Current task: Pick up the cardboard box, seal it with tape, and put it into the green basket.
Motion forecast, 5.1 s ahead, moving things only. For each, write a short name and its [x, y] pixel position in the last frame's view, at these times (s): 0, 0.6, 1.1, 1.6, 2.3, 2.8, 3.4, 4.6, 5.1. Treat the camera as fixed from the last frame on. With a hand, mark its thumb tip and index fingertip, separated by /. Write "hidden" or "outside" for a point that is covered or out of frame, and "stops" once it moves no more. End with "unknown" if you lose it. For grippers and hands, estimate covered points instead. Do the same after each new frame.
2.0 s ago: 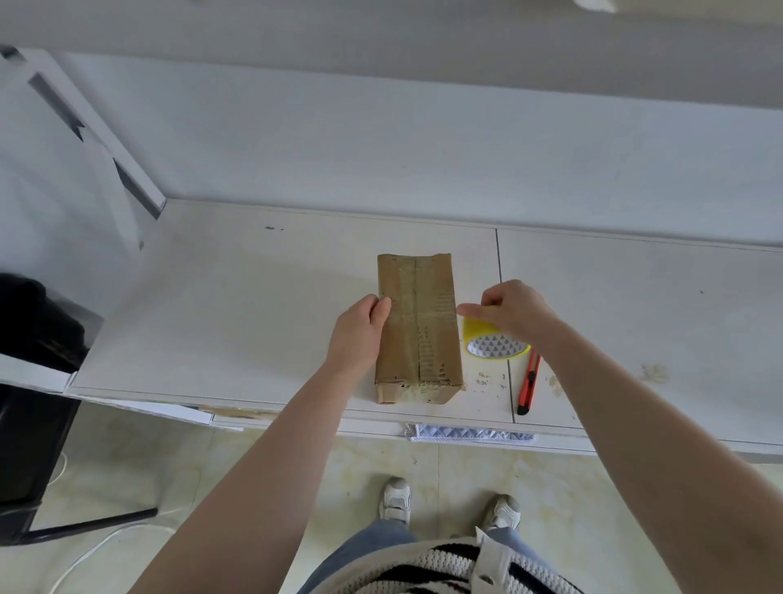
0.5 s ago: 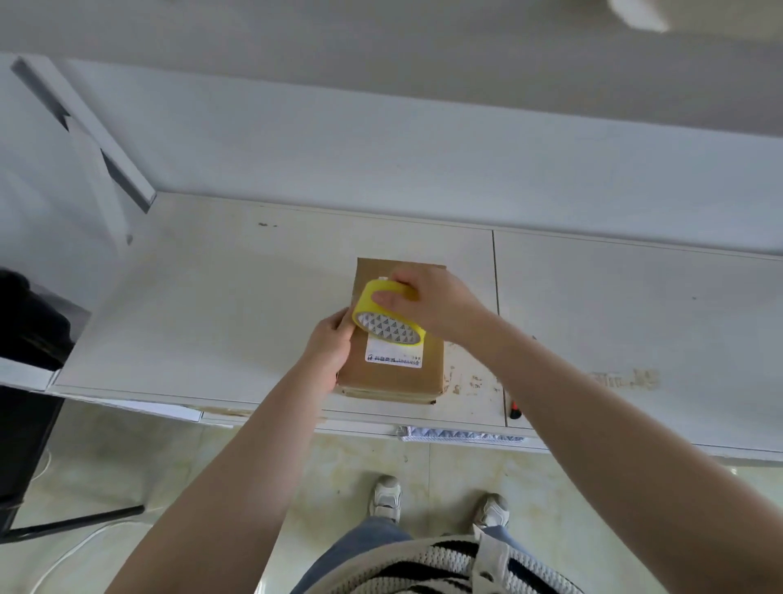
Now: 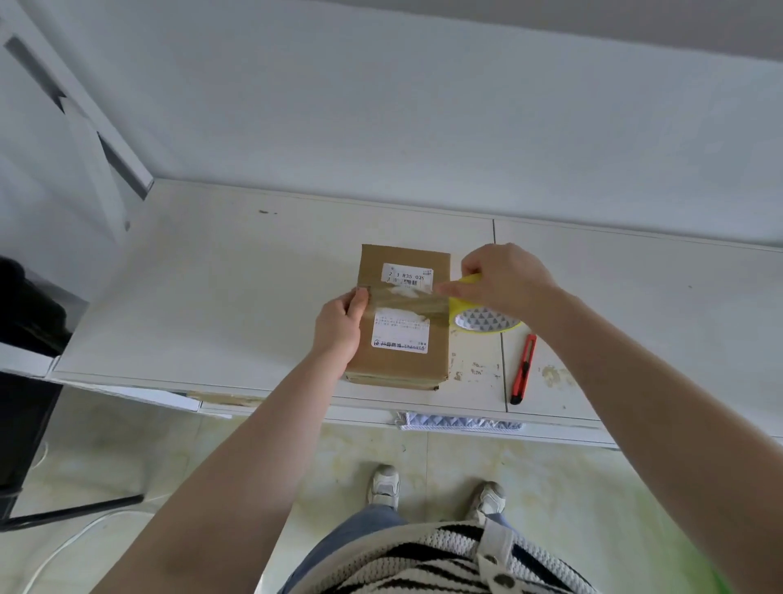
brown cardboard box: [400, 316] [404, 316] [402, 314] [423, 319] [416, 318] [395, 318] [424, 307] [389, 319] [389, 320]
yellow tape roll: [485, 309] [481, 333] [479, 335] [496, 307] [493, 307] [478, 318] [494, 303] [433, 309] [466, 314]
left hand: [360, 287]/[370, 293] [374, 282]/[345, 251] [427, 287]/[393, 247] [412, 287]/[387, 255] [412, 282]/[384, 252] [360, 288]/[362, 267] [407, 280]/[394, 276] [369, 283]/[364, 295] [365, 286]/[361, 306]
right hand: [434, 283]/[476, 291] [441, 305]/[474, 318] [440, 305]/[470, 323] [465, 275]/[493, 290] [454, 278]/[489, 287] [443, 294]/[471, 303] [458, 271]/[483, 288] [387, 276]/[420, 277] [418, 287]/[460, 290]

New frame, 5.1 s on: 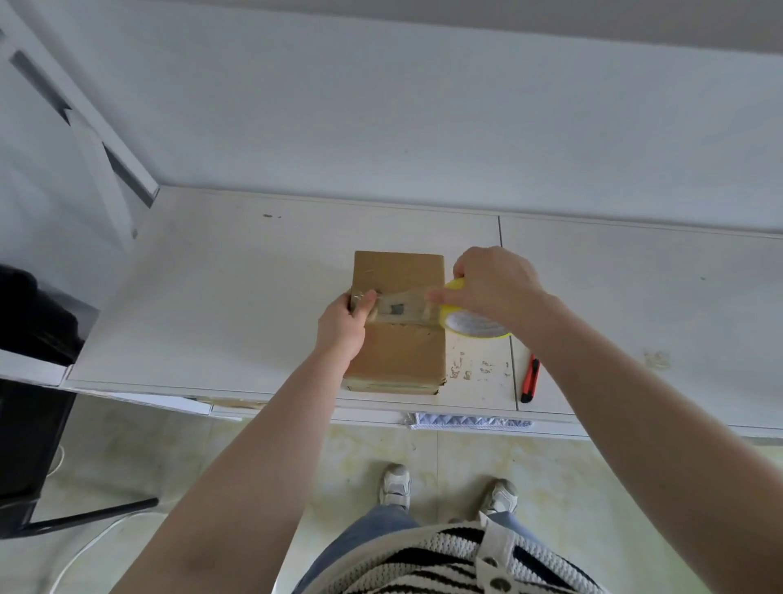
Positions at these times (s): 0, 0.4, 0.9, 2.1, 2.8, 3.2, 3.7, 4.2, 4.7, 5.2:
yellow tape roll: [475, 314] [488, 334] [486, 333] [512, 338] [498, 332] stops
red utility knife: [530, 377] [530, 377] [530, 377] [530, 377] [548, 365] [544, 293] [506, 351] [498, 338] [569, 355] [568, 317]
left hand: [372, 288]/[368, 307] [372, 290]/[346, 251] [431, 299]/[402, 252] [458, 308]/[422, 254] stops
right hand: [425, 288]/[467, 289] [437, 306]/[479, 316] [440, 309]/[478, 324] [468, 317]/[498, 333] [535, 358]/[556, 352] [518, 279]/[523, 286] [479, 326]/[485, 340] [479, 312]/[484, 331] [561, 337]/[565, 341] [477, 305]/[461, 289]

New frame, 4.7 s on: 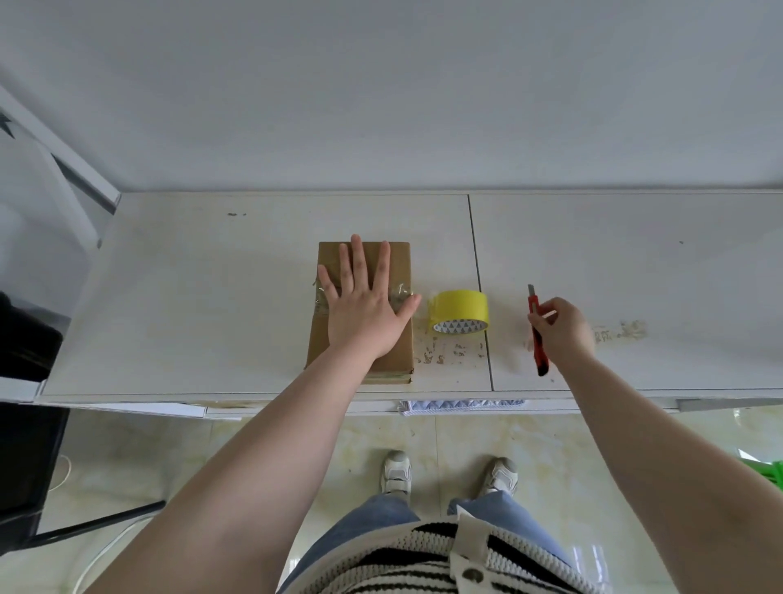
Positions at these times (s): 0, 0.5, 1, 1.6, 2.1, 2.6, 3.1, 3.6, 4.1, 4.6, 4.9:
yellow tape roll: [459, 312] [459, 312] [467, 335] [490, 341] [490, 324] [481, 324] [481, 322] [480, 321] [470, 312] [463, 299] [479, 302]
red utility knife: [537, 331] [531, 292] stops
left hand: [416, 290]/[380, 240] [417, 290]/[380, 240] [412, 286]/[380, 240] [477, 305]/[467, 304] [477, 282]/[466, 287] [483, 282]/[470, 274] [475, 283]/[478, 271] [478, 282]/[473, 275] [476, 260]/[471, 277] [469, 257]/[451, 274] [483, 261]/[462, 261]
right hand: [533, 313]/[537, 317] [441, 288]/[425, 273] [442, 304]/[441, 307] [485, 310]/[481, 304] [481, 287]/[484, 286] [488, 282]/[484, 285] [485, 282]/[485, 287] [484, 281]/[483, 287] [476, 269]/[481, 273] [475, 265]/[492, 260] [490, 270]/[504, 264]

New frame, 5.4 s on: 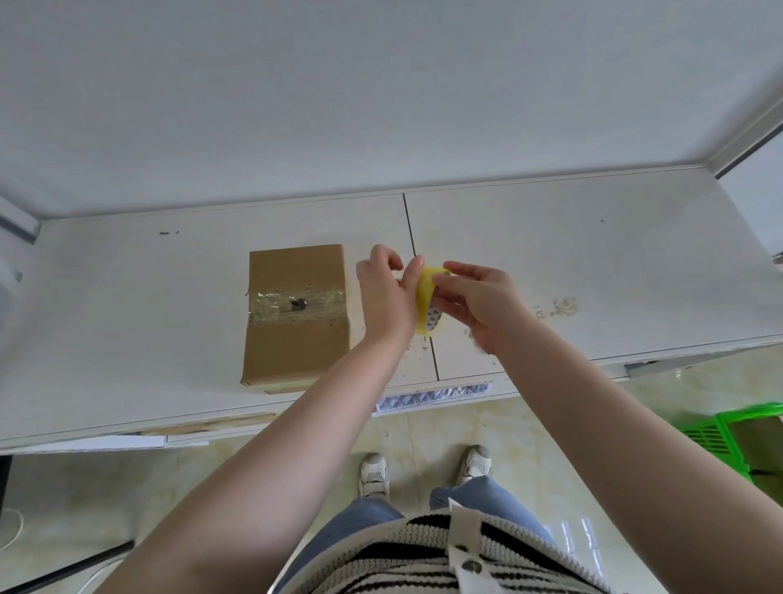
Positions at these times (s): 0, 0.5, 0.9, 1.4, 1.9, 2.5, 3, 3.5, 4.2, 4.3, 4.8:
brown cardboard box: [297, 316] [297, 316] [297, 316] [297, 316] [297, 316] [303, 313] [303, 311] [301, 312] [318, 306] [316, 306] [294, 283]
yellow tape roll: [429, 300] [453, 295] [451, 301] [481, 298] stops
red utility knife: hidden [491, 327] [485, 311] [518, 314] [516, 320] stops
left hand: [415, 255]/[402, 266] [439, 283]/[419, 290] [425, 297]/[418, 306] [455, 290]/[449, 297] [379, 270]/[372, 267] [291, 300]/[248, 305] [290, 293]/[247, 301] [322, 279]/[280, 243] [311, 276]/[288, 269] [312, 277]/[290, 270] [241, 273]/[287, 275]
right hand: [433, 278]/[442, 269] [464, 273]/[461, 260] [485, 313]/[491, 304] [511, 308]/[520, 308] [459, 272]/[454, 275] [333, 298]/[337, 292] [335, 294]/[342, 291] [342, 300]/[328, 318] [317, 285]/[331, 267] [320, 284]/[323, 266] [325, 275]/[326, 282]

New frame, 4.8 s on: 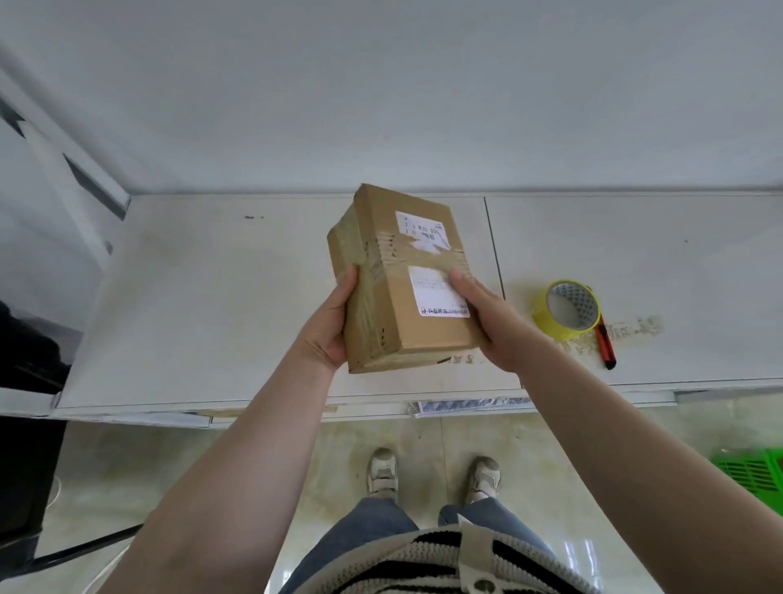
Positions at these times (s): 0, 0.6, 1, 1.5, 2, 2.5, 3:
brown cardboard box: [405, 278] [474, 283] [667, 344] outside outside outside outside
left hand: [370, 264]/[390, 270] [457, 266]/[448, 264] [656, 324]/[636, 315] outside outside outside outside
right hand: [446, 273]/[431, 280] [508, 276]/[496, 273] [718, 361]/[698, 351] outside outside outside outside

